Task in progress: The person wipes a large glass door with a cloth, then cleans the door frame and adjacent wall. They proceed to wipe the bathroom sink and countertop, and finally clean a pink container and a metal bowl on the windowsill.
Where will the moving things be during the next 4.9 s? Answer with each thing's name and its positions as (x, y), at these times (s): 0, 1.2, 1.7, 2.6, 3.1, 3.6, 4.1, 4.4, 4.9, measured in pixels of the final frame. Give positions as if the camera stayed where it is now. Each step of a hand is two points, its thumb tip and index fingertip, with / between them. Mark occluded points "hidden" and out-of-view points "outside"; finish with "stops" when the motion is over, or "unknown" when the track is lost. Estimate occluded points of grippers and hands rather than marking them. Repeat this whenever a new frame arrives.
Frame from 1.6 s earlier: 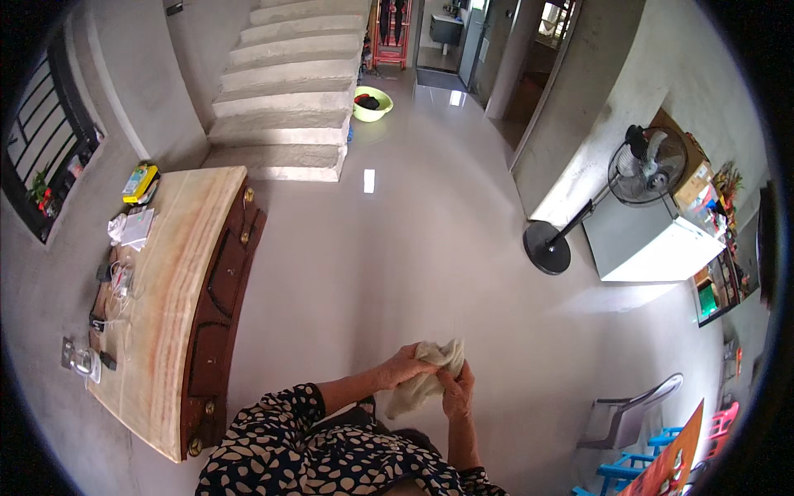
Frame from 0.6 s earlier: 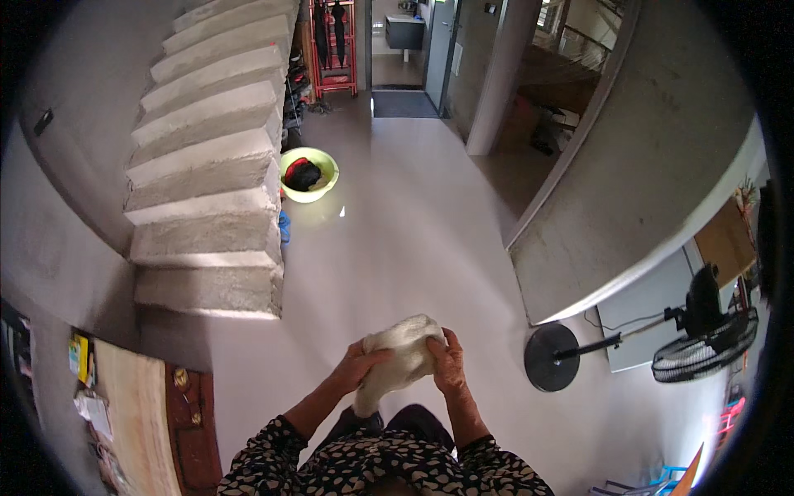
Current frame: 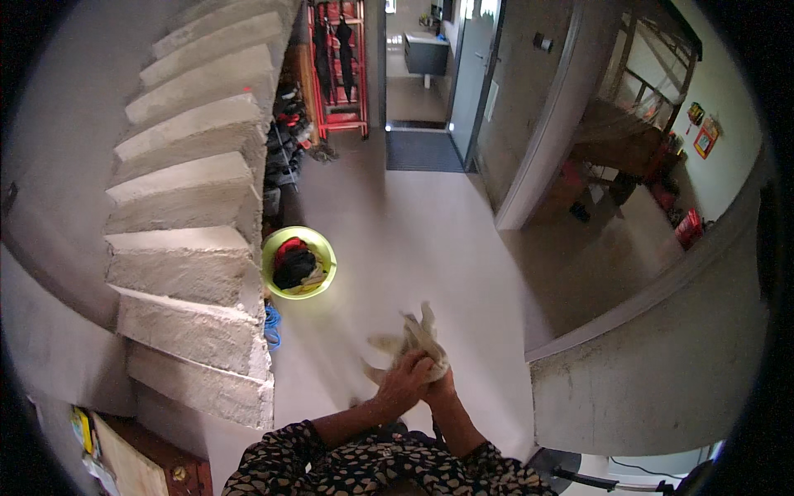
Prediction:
cream cloth: (417, 343) (453, 95) (468, 67) (485, 55) (501, 32) (488, 52) (484, 54) (473, 45) (478, 75)
left hand: (427, 377)/(430, 360) (433, 92)/(434, 96) (454, 64)/(457, 67) (486, 57)/(492, 57) (504, 37)/(506, 35) (491, 56)/(493, 58) (488, 62)/(490, 57) (481, 50)/(482, 47) (480, 84)/(482, 74)
right hand: (436, 343)/(418, 332) (462, 93)/(456, 96) (476, 67)/(470, 68) (496, 45)/(507, 42) (510, 63)/(519, 65) (512, 62)/(521, 69) (507, 97)/(516, 103) stops

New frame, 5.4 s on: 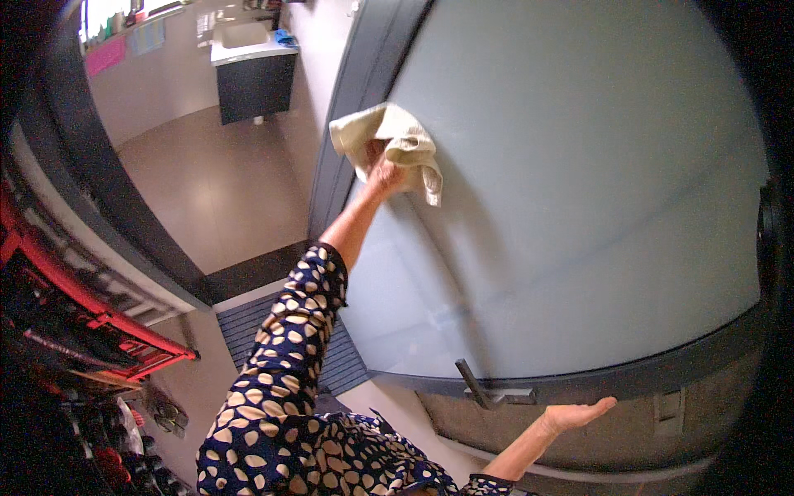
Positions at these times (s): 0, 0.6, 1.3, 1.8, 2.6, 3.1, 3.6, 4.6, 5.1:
cream cloth: (391, 143) (490, 250) outside (659, 196) (389, 239) (409, 243) (405, 213) (425, 262) (414, 285)
left hand: (412, 169)/(403, 147) (519, 299)/(519, 271) outside (669, 280)/(705, 238) (414, 254)/(404, 238) (447, 242)/(412, 221) (448, 229)/(420, 197) (454, 267)/(434, 240) (429, 280)/(407, 276)
right hand: (608, 405)/(615, 390) (627, 351)/(623, 345) (656, 338)/(647, 318) (643, 352)/(650, 337) (688, 330)/(682, 316) (682, 332)/(679, 319) (670, 328)/(671, 308) (623, 379)/(625, 363) (604, 431)/(609, 425)

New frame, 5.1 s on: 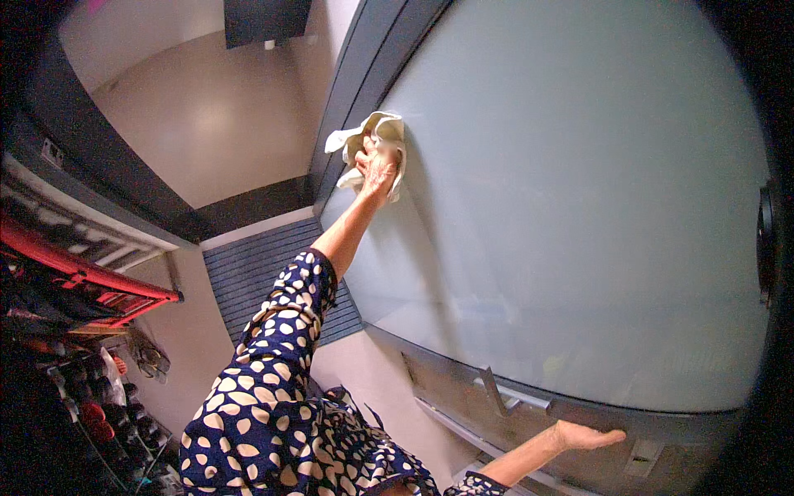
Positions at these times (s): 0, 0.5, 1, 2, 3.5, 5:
cream cloth: (372, 149) (443, 137) (538, 157) (579, 245) (347, 93) (396, 76)
left hand: (394, 141)/(364, 137) (485, 189)/(471, 130) (556, 228)/(577, 179) (549, 327)/(583, 311) (347, 78)/(341, 73) (426, 85)/(408, 56)
right hand: (624, 433)/(630, 414) (621, 320)/(629, 299) (554, 299)/(569, 286) (554, 334)/(566, 315) (576, 339)/(585, 334) (626, 235)/(629, 220)

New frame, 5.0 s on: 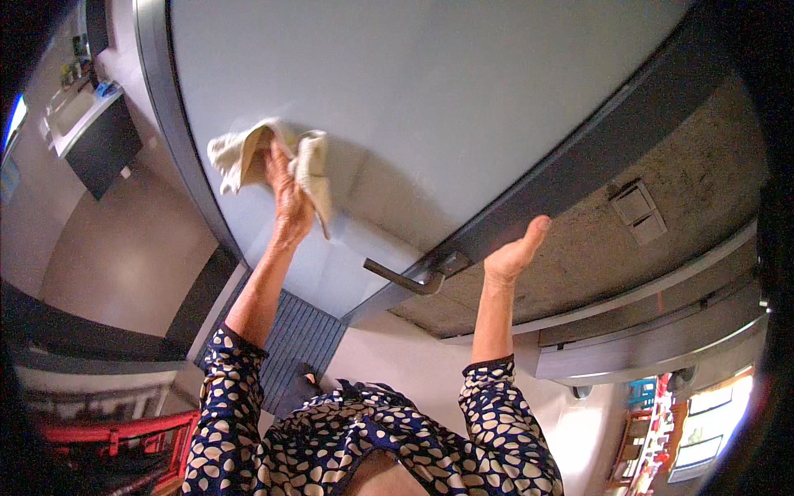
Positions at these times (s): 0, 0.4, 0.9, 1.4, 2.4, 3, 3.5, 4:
cream cloth: (275, 164) (347, 109) (339, 198) (336, 187) (324, 221) (286, 185) (362, 240) (278, 167)
left hand: (307, 163)/(279, 137) (423, 153)/(392, 80) (369, 225)/(363, 188) (363, 212)/(351, 179) (362, 251)/(340, 214) (321, 202)/(290, 166) (407, 297)/(416, 276) (335, 181)/(297, 135)
right hand: (538, 220)/(535, 199) (484, 164)/(451, 136) (447, 137)/(442, 125) (430, 142)/(439, 130) (524, 317)/(536, 308) (520, 406)/(528, 389) (586, 388)/(607, 373) (586, 378)/(605, 358)

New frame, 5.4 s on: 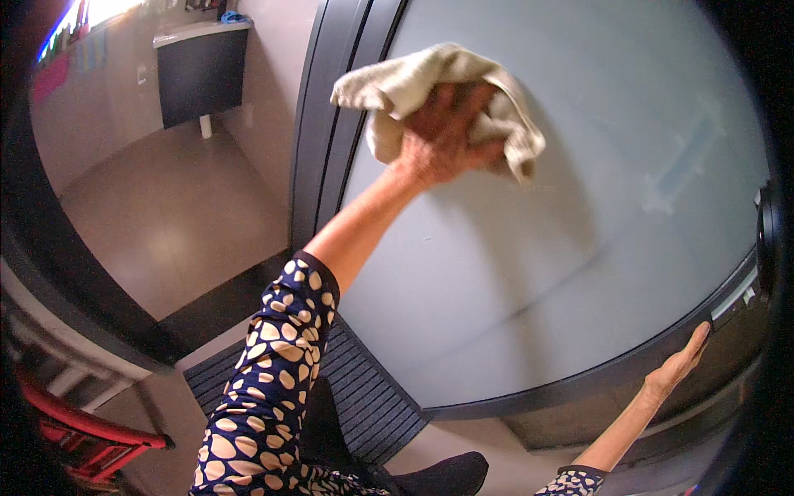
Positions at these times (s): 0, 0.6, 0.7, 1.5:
cream cloth: (443, 105) (341, 304) (356, 314) (594, 261)
left hand: (504, 147)/(492, 89) (340, 267)/(334, 265) (353, 285)/(345, 287) (628, 361)/(648, 324)
right hand: (698, 339)/(709, 321) (724, 362)/(737, 340) (720, 370)/(737, 347) (718, 297)/(707, 291)

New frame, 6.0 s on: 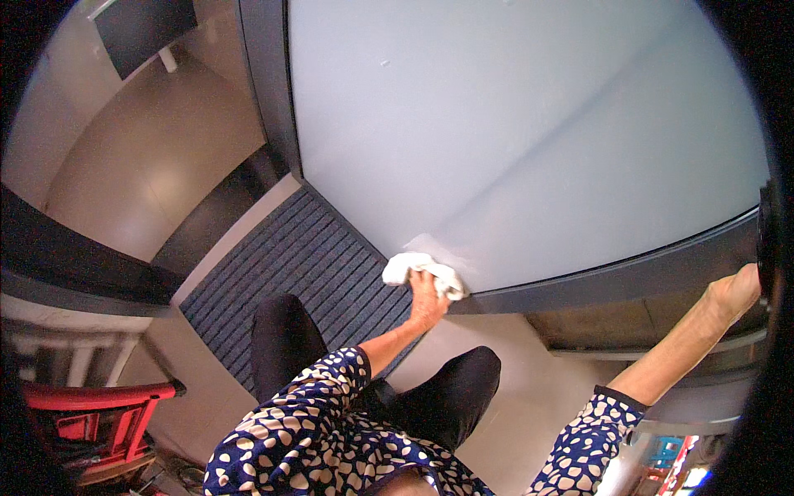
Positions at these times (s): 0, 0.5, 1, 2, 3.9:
cream cloth: (422, 273) (326, 156) (330, 177) (497, 297) (384, 178)
left hand: (440, 285)/(427, 263) (318, 148)/(305, 141) (341, 172)/(341, 166) (500, 338)/(521, 324) (384, 171)/(384, 155)

